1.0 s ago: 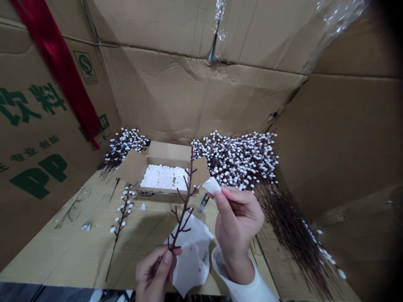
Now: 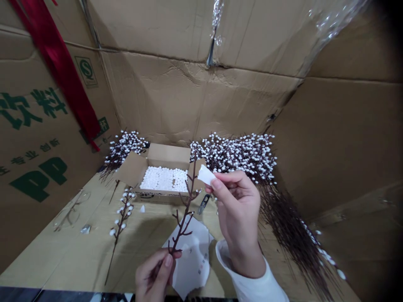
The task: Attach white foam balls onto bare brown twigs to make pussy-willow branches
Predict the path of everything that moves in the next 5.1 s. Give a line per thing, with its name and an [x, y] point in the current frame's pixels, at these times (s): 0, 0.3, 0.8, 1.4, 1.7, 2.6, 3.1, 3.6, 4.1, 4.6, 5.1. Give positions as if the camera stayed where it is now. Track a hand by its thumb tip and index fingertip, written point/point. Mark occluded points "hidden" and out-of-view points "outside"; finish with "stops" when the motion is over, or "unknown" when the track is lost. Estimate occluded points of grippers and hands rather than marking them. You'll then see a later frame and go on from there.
brown branched twig: [188, 206] [187, 207] [188, 206] [188, 206] [188, 207] [190, 210] [189, 212] [186, 211] [187, 212] [187, 213] [188, 224]
small white paper piece: [206, 175] [214, 171] [211, 179] [205, 179] [220, 181] [211, 193] [216, 206] [207, 213] [198, 235] [202, 231] [208, 229]
right hand: [210, 180]/[216, 179] [216, 176]/[221, 176] [217, 177]/[219, 176] [215, 177]/[215, 176] [228, 179]/[229, 178] [221, 194]/[219, 194] [224, 204]/[225, 206] [217, 211]/[216, 213] [209, 233]/[206, 237] [213, 232]/[209, 237] [216, 224]/[214, 229]

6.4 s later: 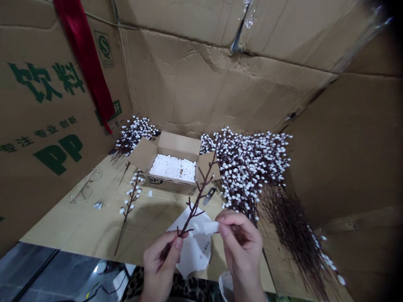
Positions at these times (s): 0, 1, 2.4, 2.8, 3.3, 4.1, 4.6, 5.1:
brown branched twig: [197, 201] [196, 198] [180, 187] [162, 177] [160, 157] [218, 125] [229, 131] [231, 130]
small white paper piece: [212, 227] [204, 229] [202, 211] hidden hidden hidden hidden hidden
left hand: [181, 236]/[187, 237] [180, 237]/[185, 237] [175, 220]/[179, 227] [159, 211]/[158, 209] [158, 189]/[157, 189] [206, 151]/[205, 153] [204, 154]/[206, 156] [204, 155]/[206, 157]
right hand: [220, 224]/[219, 226] [212, 229]/[211, 231] [209, 206]/[204, 202] [177, 169]/[177, 166] [173, 168]/[174, 164] [213, 148]/[214, 150] stops

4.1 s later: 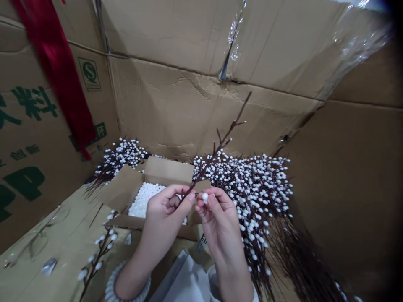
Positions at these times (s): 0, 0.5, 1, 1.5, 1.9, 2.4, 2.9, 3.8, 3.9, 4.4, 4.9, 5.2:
brown branched twig: [211, 159] [224, 166] [227, 165] [238, 169] [245, 171] [243, 173] [243, 163] [234, 173] [234, 175] stops
white foam ball: [205, 196] [203, 197] [205, 197] [205, 200] [205, 201] [202, 201] [199, 196] [194, 189] [193, 189] hidden hidden hidden
white foam ball: hidden hidden hidden hidden hidden [212, 201] [209, 196] [207, 198] [207, 198] [204, 199] stops
left hand: [197, 195]/[195, 197] [195, 197]/[197, 200] [195, 198]/[198, 200] [195, 200]/[199, 202] [196, 203]/[201, 205] [197, 201]/[202, 198] [197, 196]/[200, 197] [192, 197]/[198, 196] [193, 197]/[198, 196] [190, 199]/[195, 200] [190, 200]/[198, 204] [192, 201]/[200, 204]
right hand: [206, 194]/[207, 193] [205, 193]/[206, 194] [209, 194]/[208, 196] [207, 196]/[208, 198] [207, 196]/[206, 201] [203, 197]/[204, 197] [204, 193]/[203, 185] [202, 202]/[209, 199] [202, 202]/[210, 199] [199, 203]/[210, 199] [199, 203]/[207, 200] [199, 204]/[206, 200]

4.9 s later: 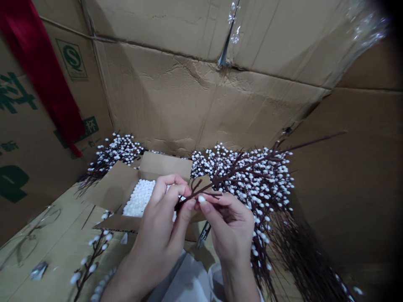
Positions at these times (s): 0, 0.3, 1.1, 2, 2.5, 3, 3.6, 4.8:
brown branched twig: [233, 171] [234, 173] [181, 149] [120, 160] [138, 165] [123, 173] [191, 162] [198, 166]
white foam ball: hidden hidden [176, 197] [152, 198] [143, 192] [137, 188] hidden [169, 219]
white foam ball: [201, 199] [201, 200] [183, 181] [135, 197] [145, 174] [117, 186] [172, 211] [174, 217]
white foam ball: hidden hidden hidden hidden hidden hidden [212, 202] [201, 202]
left hand: [186, 200]/[195, 204] [188, 201]/[198, 204] [190, 191]/[181, 185] [155, 195]/[160, 199] [160, 170]/[159, 164] [138, 169]/[141, 175] [191, 201]/[194, 215] [191, 201]/[192, 225]
right hand: [197, 203]/[206, 199] [196, 204]/[204, 200] [223, 188]/[222, 186] [167, 246]/[167, 254] [157, 246]/[155, 265] [151, 248]/[153, 261] [203, 202]/[216, 192] [196, 206]/[206, 203]

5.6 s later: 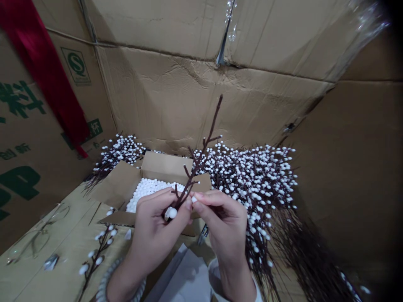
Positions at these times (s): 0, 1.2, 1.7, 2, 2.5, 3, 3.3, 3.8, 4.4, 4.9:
brown branched twig: [195, 166] [142, 148] [178, 164] [171, 160] [144, 153] [153, 155] [155, 155] [176, 168] [173, 170] [180, 171]
white foam ball: [167, 216] [133, 209] [144, 220] [146, 211] [126, 209] [130, 211] [133, 210] [147, 223] [153, 219] [155, 217]
white foam ball: [173, 213] [143, 193] [160, 212] [159, 199] [135, 195] [142, 198] [144, 196] [150, 211] [152, 202] [155, 201]
white foam ball: hidden hidden hidden hidden hidden hidden [173, 179] [189, 183] [185, 192] [186, 193]
left hand: [189, 198]/[188, 224] [138, 171]/[151, 174] [158, 189]/[159, 209] [162, 182]/[162, 195] [140, 176]/[140, 188] [144, 177]/[143, 193] [147, 177]/[145, 192] [171, 194]/[161, 216] [174, 196]/[151, 215] [180, 197]/[161, 214]

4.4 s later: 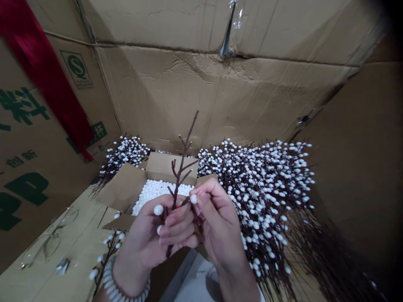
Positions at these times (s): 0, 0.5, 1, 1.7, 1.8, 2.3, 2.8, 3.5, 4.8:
brown branched twig: [179, 174] [187, 175] [190, 175] [191, 177] [190, 177] [187, 173] [184, 175] [196, 180] [193, 183]
white foam ball: [160, 230] [162, 228] [163, 228] [163, 229] [163, 228] [161, 224] [161, 228] [170, 231] [167, 230]
white foam ball: [159, 210] [162, 210] [164, 210] [166, 211] [165, 211] [164, 205] [163, 204] [174, 208] [173, 206]
white foam ball: [194, 199] [195, 199] [197, 200] [194, 200] [194, 201] [191, 195] [192, 199] [201, 203] [199, 203]
white foam ball: hidden hidden hidden hidden hidden hidden [222, 193] [204, 193] [200, 196]
left hand: [182, 204]/[158, 224] [189, 204]/[169, 224] [188, 206]/[172, 225] [193, 206]/[178, 222] [193, 205]/[178, 222] [189, 201]/[178, 218] [184, 201]/[167, 222] [194, 208]/[183, 225] [192, 201]/[184, 219]
right hand: [198, 188]/[192, 200] [199, 186]/[190, 200] [200, 186]/[192, 201] [196, 186]/[188, 200] [196, 187]/[187, 200] [203, 183]/[186, 192] [226, 173]/[216, 177] [202, 191]/[205, 189] [199, 195]/[203, 195]

